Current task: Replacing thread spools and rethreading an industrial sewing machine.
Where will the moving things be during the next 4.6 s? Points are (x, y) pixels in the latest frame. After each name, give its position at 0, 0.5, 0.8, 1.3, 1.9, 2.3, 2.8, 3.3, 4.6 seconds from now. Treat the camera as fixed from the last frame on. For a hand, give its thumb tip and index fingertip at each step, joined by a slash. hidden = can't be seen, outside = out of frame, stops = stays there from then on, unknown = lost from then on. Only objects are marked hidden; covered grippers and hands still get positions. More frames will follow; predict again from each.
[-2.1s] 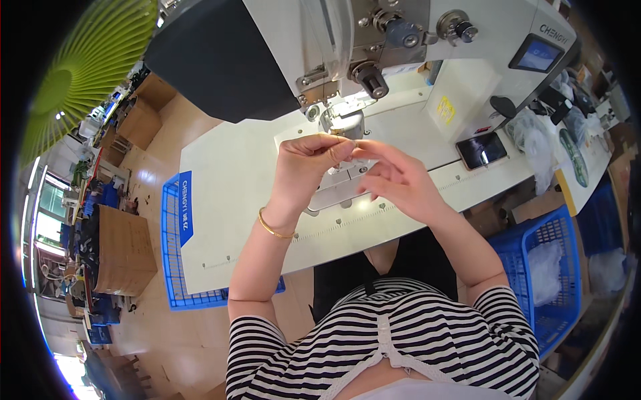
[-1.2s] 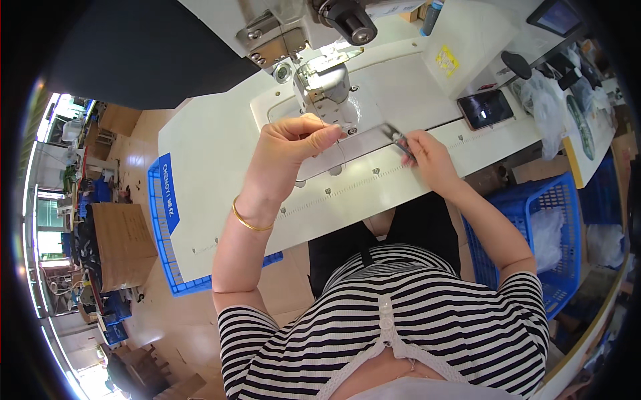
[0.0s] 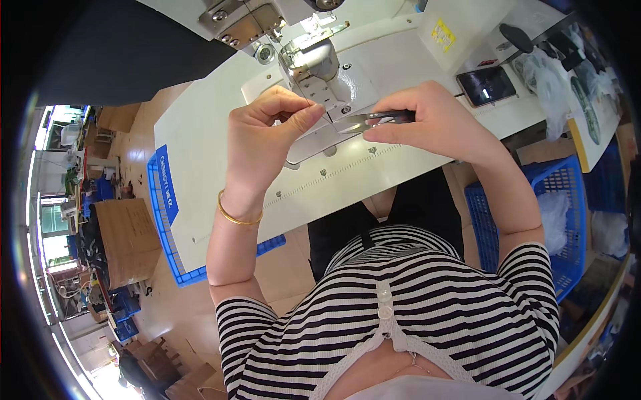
metal thread snips: (375, 119) (370, 137) (366, 123) (369, 146) (375, 139) stops
thin dark sewing thread: (329, 116) (329, 116) (329, 116) (280, 81) (266, 50) (273, 48) (283, 51) (320, 89) (277, 53)
left hand: (316, 113)/(314, 109) (319, 112)/(316, 111) (318, 113)/(315, 111) (286, 88)/(285, 87) (260, 58)/(255, 56) (267, 55)/(262, 55) (267, 52)/(264, 51) (297, 87)/(303, 71) (270, 62)/(266, 56)
right hand: (375, 135)/(378, 125) (369, 148)/(385, 131) (364, 138)/(389, 128) (368, 162)/(378, 142) (378, 140)/(385, 130) (379, 135)/(382, 125) (299, 55)/(307, 47) (333, 100)/(335, 95) (321, 39)/(326, 32)

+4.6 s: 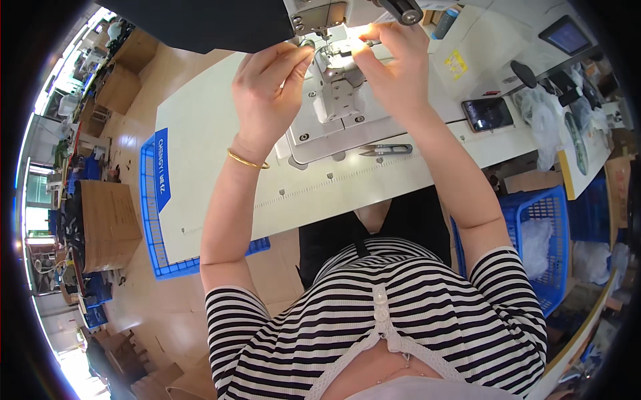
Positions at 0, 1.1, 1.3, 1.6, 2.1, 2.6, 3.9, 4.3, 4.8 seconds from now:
thin dark sewing thread: (317, 51) (332, 50) (330, 50) (333, 49) (333, 48) (334, 47) (326, 51) (316, 65) (333, 65)
left hand: (308, 58)/(306, 52) (308, 66)/(306, 68) (308, 66)/(306, 67) (308, 65)/(308, 64) (311, 65)/(309, 65) (314, 64)/(315, 61) (302, 71)/(308, 63) (295, 52)/(295, 41) (302, 57)/(287, 43)
right hand: (358, 48)/(363, 42) (348, 59)/(338, 47) unknown

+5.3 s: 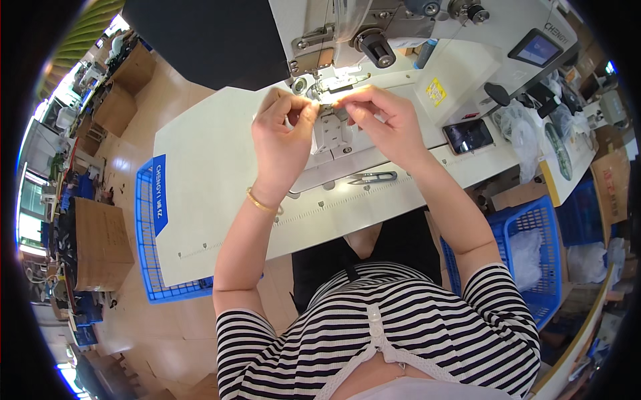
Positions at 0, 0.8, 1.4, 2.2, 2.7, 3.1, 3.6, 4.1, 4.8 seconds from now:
metal thread snips: (373, 178) (373, 178) (373, 178) (373, 178) (383, 165) (376, 160) (381, 128) (391, 119) (390, 125)
thin dark sewing thread: (327, 104) (357, 145) (356, 145) (348, 137) (349, 134) (350, 133) (363, 132) stops
left hand: (313, 108)/(310, 103) (330, 120)/(343, 107) (330, 149)/(342, 136) (335, 148)/(337, 146) (337, 139)/(336, 139) (338, 132)/(338, 131) (348, 143)/(348, 138) (346, 136)/(342, 134) (346, 136)/(345, 135)
right hand: (347, 112)/(342, 105) (374, 167)/(371, 162) (389, 157)/(390, 169) (397, 133)/(394, 136) (395, 173)/(391, 171) (382, 163)/(365, 178) (369, 125)/(349, 129) (376, 123)/(386, 145) (383, 124)/(377, 137)

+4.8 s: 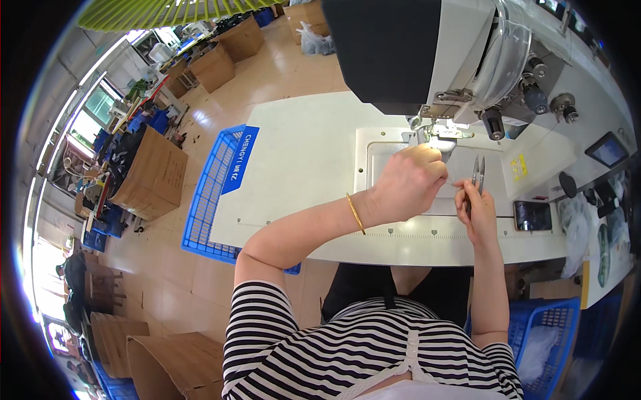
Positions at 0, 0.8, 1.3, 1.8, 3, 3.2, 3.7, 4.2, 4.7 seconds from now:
metal thread snips: (476, 183) (446, 211) (448, 191) hidden (417, 229) stops
thin dark sewing thread: (452, 183) (438, 185) (439, 178) (427, 153) (436, 128) stops
left hand: (439, 179)/(439, 178) (439, 174)/(441, 172) (435, 175)/(438, 173) (421, 154)/(423, 153) (421, 137)/(420, 133) (421, 136)/(419, 133) (421, 136)/(421, 131) (421, 136)/(420, 131) (425, 134)/(428, 127)
right hand: (469, 180)/(460, 189) (453, 196)/(427, 209) (458, 178)/(433, 189) (427, 214)/(424, 219) (445, 139)/(441, 128) stops

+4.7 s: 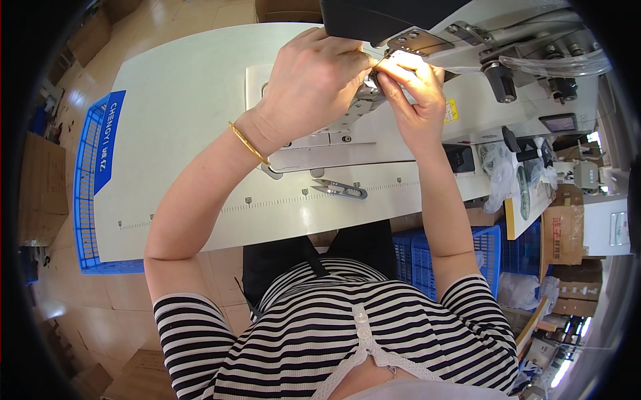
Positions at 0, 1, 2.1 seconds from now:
thin dark sewing thread: (376, 65) (375, 64) (386, 74)
left hand: (361, 71)/(367, 62) (357, 73)/(359, 64) (315, 61)/(324, 45)
right hand: (383, 78)/(380, 65) (377, 75)/(378, 65) (394, 88)/(397, 86)

